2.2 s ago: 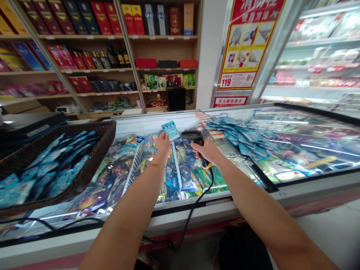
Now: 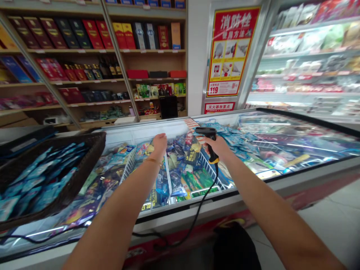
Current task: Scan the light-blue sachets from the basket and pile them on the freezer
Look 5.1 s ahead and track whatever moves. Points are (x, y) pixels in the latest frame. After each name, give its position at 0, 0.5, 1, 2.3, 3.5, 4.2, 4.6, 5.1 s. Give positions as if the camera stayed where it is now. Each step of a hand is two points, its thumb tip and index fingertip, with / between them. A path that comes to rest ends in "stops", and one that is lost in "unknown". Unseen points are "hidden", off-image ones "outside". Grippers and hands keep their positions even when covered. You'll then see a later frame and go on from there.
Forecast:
black corded barcode scanner: (209, 140) (182, 148) (181, 150) (193, 147) (207, 141) (183, 150) (181, 152) (177, 154)
light-blue sachet: hidden (131, 151) (135, 138) (160, 137) hidden hidden hidden hidden
light-blue sachet: hidden hidden hidden hidden hidden (126, 153) (148, 143) (148, 142)
left hand: (167, 137)/(166, 134) (134, 153)/(125, 152) (138, 142)/(138, 144) (164, 142)/(162, 145) unknown
right hand: (202, 139)/(205, 140) (175, 147)/(179, 149) (173, 150)/(179, 152) (186, 146)/(189, 148) (200, 139)/(203, 142) (176, 149)/(180, 151) (173, 153)/(178, 154) (170, 157)/(176, 159)

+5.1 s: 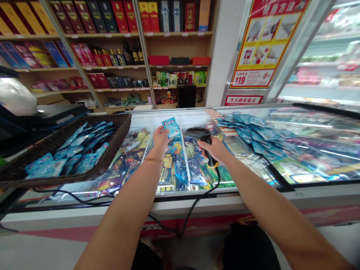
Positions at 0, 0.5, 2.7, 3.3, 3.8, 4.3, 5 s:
black corded barcode scanner: (203, 140) (204, 141) (185, 135) (187, 139) (186, 139) (184, 139) (189, 135)
handful of light-blue sachets: (96, 132) (96, 132) (94, 129) (97, 127) (100, 125) (96, 122) (114, 91)
left hand: (171, 127)/(167, 126) (172, 129)/(168, 126) (108, 135)/(83, 121) unknown
right hand: (195, 142)/(201, 146) (196, 143)/(201, 145) (177, 135)/(183, 137) (179, 140)/(184, 141) (178, 141)/(183, 143) (177, 142)/(183, 144) (181, 136)/(186, 138)

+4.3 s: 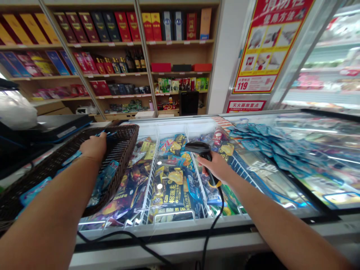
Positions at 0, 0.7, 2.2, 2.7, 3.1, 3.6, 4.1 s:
black corded barcode scanner: (202, 155) (208, 151) (213, 149) (212, 149) (221, 146) (229, 155) (227, 156)
handful of light-blue sachets: (103, 137) (131, 109) (160, 169) stops
light-blue sachet: hidden hidden hidden (153, 161) (169, 149) (186, 135) (190, 135)
left hand: (103, 138)/(104, 138) (123, 117)/(124, 104) unknown
right hand: (195, 159)/(200, 161) (199, 152)/(204, 154) (204, 148)/(209, 150) (203, 149)/(209, 151) (211, 147)/(217, 149) (221, 157)/(226, 160) (220, 162)/(226, 164)

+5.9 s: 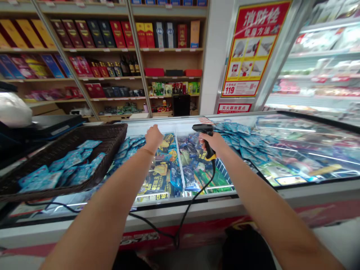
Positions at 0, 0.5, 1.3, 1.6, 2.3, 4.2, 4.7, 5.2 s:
black corded barcode scanner: (206, 136) (194, 146) (194, 146) (194, 145) (191, 146) (196, 144) (250, 139) (224, 139)
light-blue sachet: hidden hidden (146, 136) (163, 132) (169, 134) hidden (216, 133) hidden
right hand: (200, 135)/(203, 137) (186, 144)/(191, 147) (188, 145)/(192, 147) (187, 145)/(191, 147) (185, 149)/(190, 151) (189, 146)/(193, 148) (241, 138)/(244, 142) (216, 138)/(220, 140)

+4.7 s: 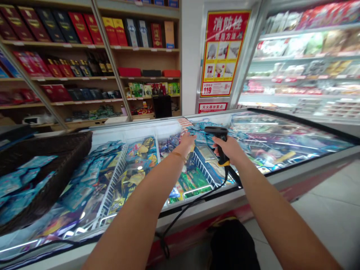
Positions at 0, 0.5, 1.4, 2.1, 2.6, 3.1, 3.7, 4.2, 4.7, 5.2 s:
black corded barcode scanner: (220, 140) (197, 141) (167, 150) (164, 152) (163, 153) (169, 152) (222, 142) (184, 140) (172, 148) (174, 148)
light-blue sachet: hidden hidden (121, 145) (143, 139) (144, 140) (145, 141) hidden hidden hidden hidden
left hand: (197, 134)/(193, 133) (177, 139)/(174, 136) (122, 151)/(114, 146) (142, 144)/(141, 143) (143, 145)/(142, 143) (144, 145)/(144, 144) unknown
right hand: (212, 139)/(215, 142) (189, 140)/(193, 143) (159, 152)/(164, 154) (159, 155)/(162, 157) (159, 156)/(163, 160) (163, 153)/(167, 156) (214, 141)/(217, 144) (177, 140)/(181, 143) (165, 148)/(170, 150) (166, 149)/(171, 151)

